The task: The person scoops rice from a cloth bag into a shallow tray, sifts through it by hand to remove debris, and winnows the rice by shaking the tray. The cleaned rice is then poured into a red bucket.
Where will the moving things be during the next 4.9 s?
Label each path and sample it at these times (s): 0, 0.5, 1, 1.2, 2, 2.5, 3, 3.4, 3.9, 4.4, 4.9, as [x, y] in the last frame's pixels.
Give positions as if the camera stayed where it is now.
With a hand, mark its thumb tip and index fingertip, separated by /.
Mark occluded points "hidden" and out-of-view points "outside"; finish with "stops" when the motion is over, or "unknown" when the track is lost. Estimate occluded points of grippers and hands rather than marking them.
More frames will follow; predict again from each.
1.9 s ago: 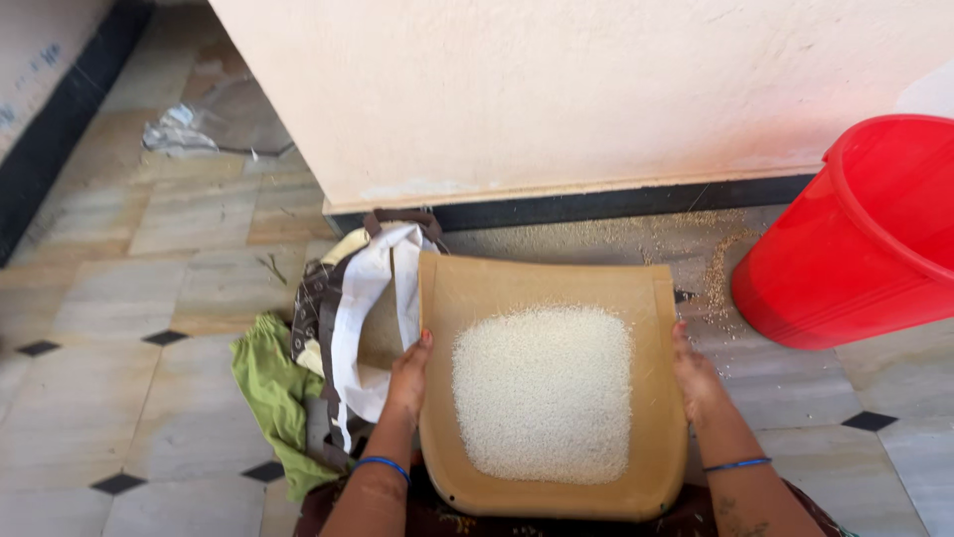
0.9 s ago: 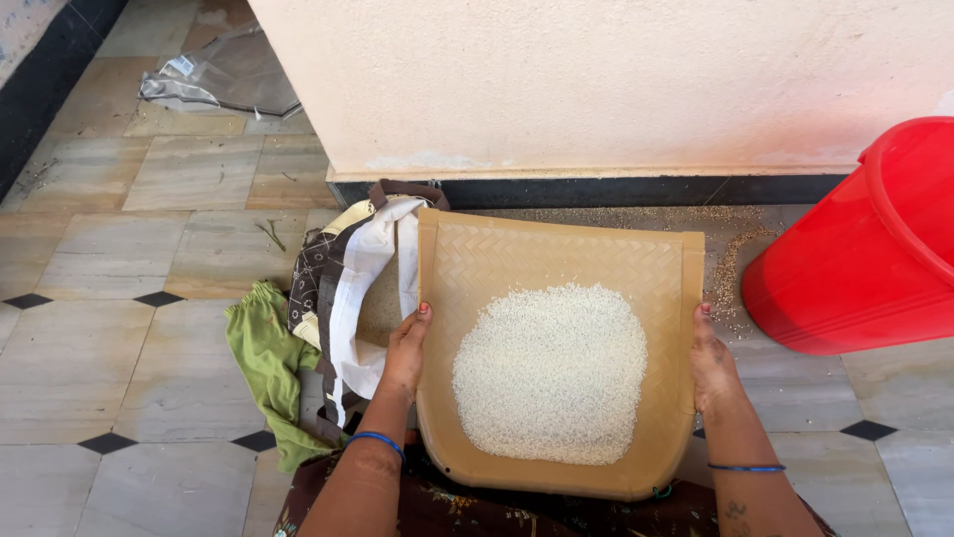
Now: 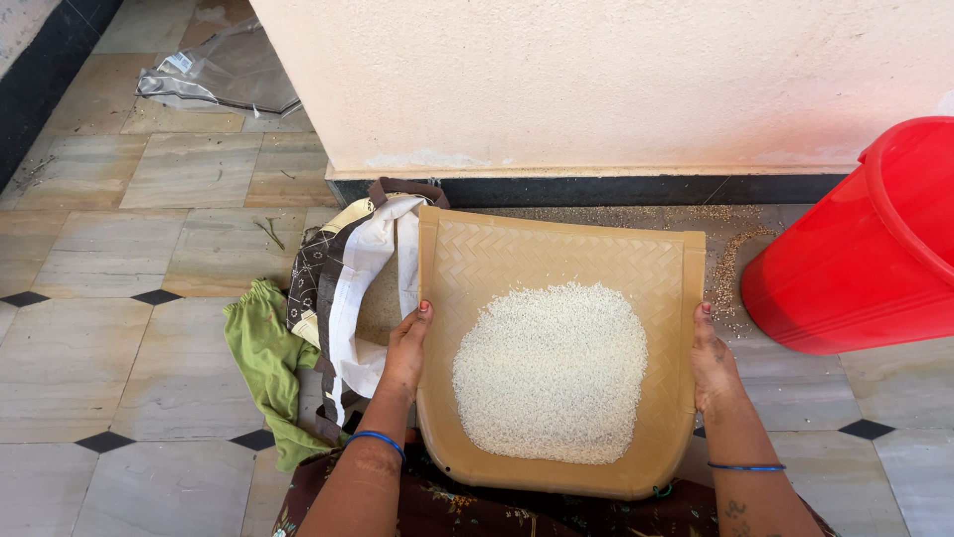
tan plastic winnowing tray: [559, 351] [557, 354] [562, 346] [561, 324] [552, 348] [539, 372] [553, 373] [563, 355] [567, 355] [572, 362] [578, 475]
left hand: [426, 303]/[433, 311] [425, 302]/[429, 305] [418, 307]/[433, 313] [415, 300]/[427, 319] [421, 302]/[428, 309] [420, 316]/[423, 318] [431, 313]/[437, 320] [440, 312]/[439, 316] [446, 327]/[450, 323] [438, 324]/[444, 323] [361, 401]/[387, 382]
right hand: [706, 301]/[675, 319] [703, 304]/[670, 319] [726, 298]/[687, 306] [723, 303]/[687, 302] [705, 299]/[672, 311] [679, 311]/[658, 338] [690, 310]/[669, 337] [707, 305]/[677, 329] [711, 302]/[680, 319] [721, 302]/[700, 315] [767, 389]/[733, 401]

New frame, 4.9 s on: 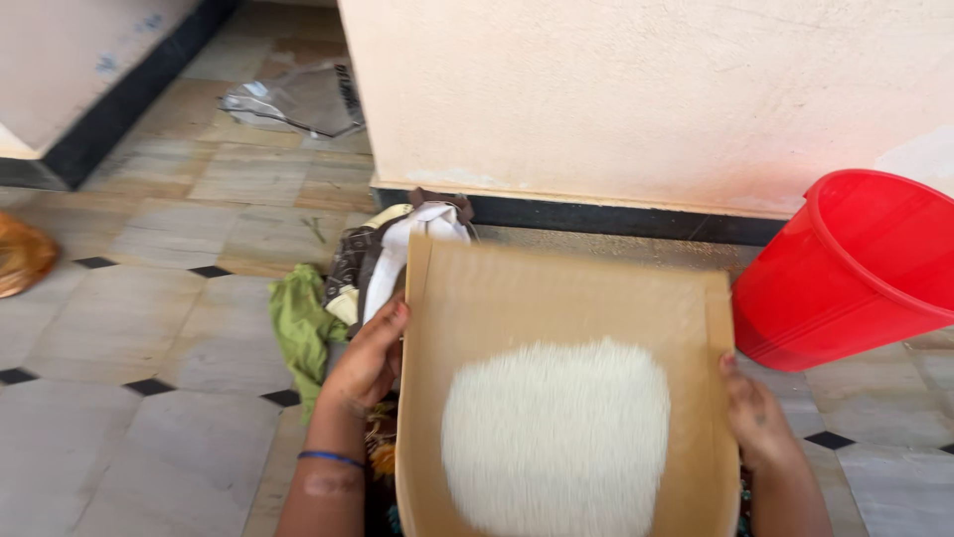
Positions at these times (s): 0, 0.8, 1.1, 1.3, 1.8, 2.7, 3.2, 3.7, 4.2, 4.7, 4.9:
tan plastic winnowing tray: [568, 410] [542, 471] [542, 464] [540, 462] [537, 458] [533, 445] stops
left hand: [409, 315]/[427, 310] [422, 336]/[432, 331] [425, 332]/[435, 326] [425, 333]/[435, 328] [427, 331]/[437, 328] [408, 318]/[419, 312] stops
right hand: [728, 363]/[703, 381] [484, 448]/[470, 428] [503, 426]/[496, 425] [498, 423]/[487, 406] [557, 375]/[550, 350] [526, 406]/[489, 383] [476, 465]/[435, 475] [615, 416]/[583, 418] [622, 404]/[588, 362] [597, 427]/[570, 406] [588, 390]/[567, 367]

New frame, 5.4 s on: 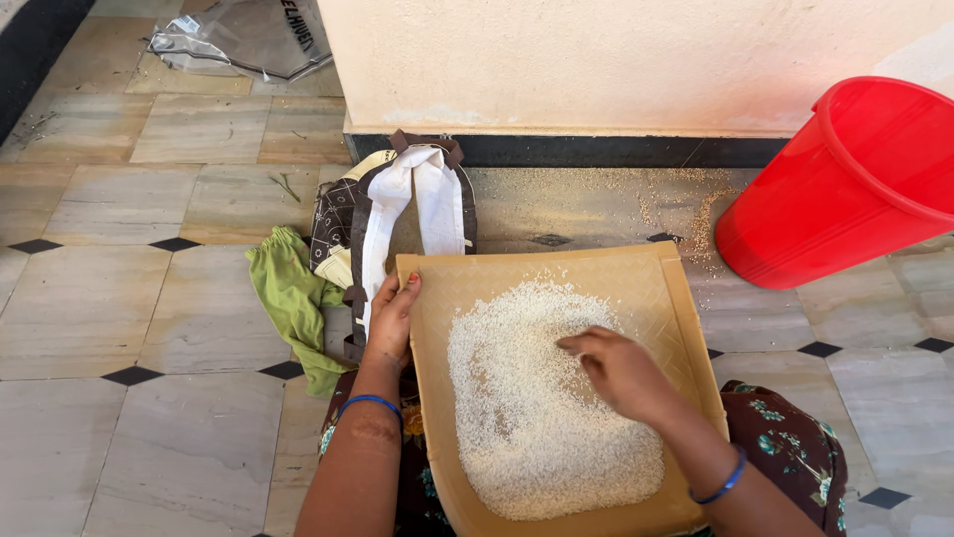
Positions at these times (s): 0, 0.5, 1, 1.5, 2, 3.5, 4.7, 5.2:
left hand: [415, 278]/[419, 266] [414, 282]/[413, 268] [434, 292]/[424, 255] stops
right hand: [582, 365]/[555, 351] [528, 451]/[508, 455] [619, 450]/[588, 459] [664, 387]/[646, 394] [655, 396]/[662, 397] [646, 465]/[637, 477] [566, 401]/[531, 370] [531, 393]/[486, 367]

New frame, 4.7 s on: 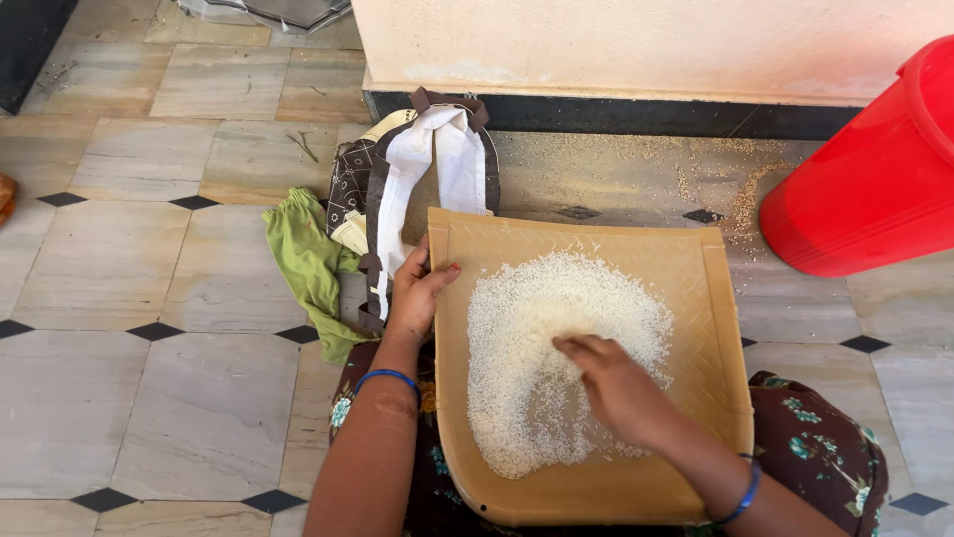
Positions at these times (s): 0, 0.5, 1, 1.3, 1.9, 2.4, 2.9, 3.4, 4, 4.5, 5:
tan plastic winnowing tray: [587, 368] [585, 367] [585, 368] [585, 369] [580, 368] [580, 367] [576, 367] [571, 359] [549, 336] [753, 204] outside
red plastic bucket: [882, 164] [882, 164] [882, 164] [882, 164] [882, 164] [882, 164] [882, 164] [882, 164] [939, 169] outside outside
left hand: [453, 270]/[440, 231] [453, 271]/[442, 228] [455, 273]/[443, 231] [453, 272]/[443, 231] [454, 272]/[443, 231] [454, 272]/[439, 232] [452, 271]/[438, 233] [448, 276]/[440, 243] [423, 298]/[392, 243] [597, 147]/[577, 95] outside
right hand: [584, 387]/[549, 354] [548, 377]/[501, 348] [671, 332]/[651, 273] [544, 344]/[507, 293] [645, 338]/[611, 319] [616, 341]/[591, 316] [603, 357]/[545, 329] [707, 324]/[703, 289] [908, 223]/[936, 228] [940, 291]/outside [932, 271]/outside

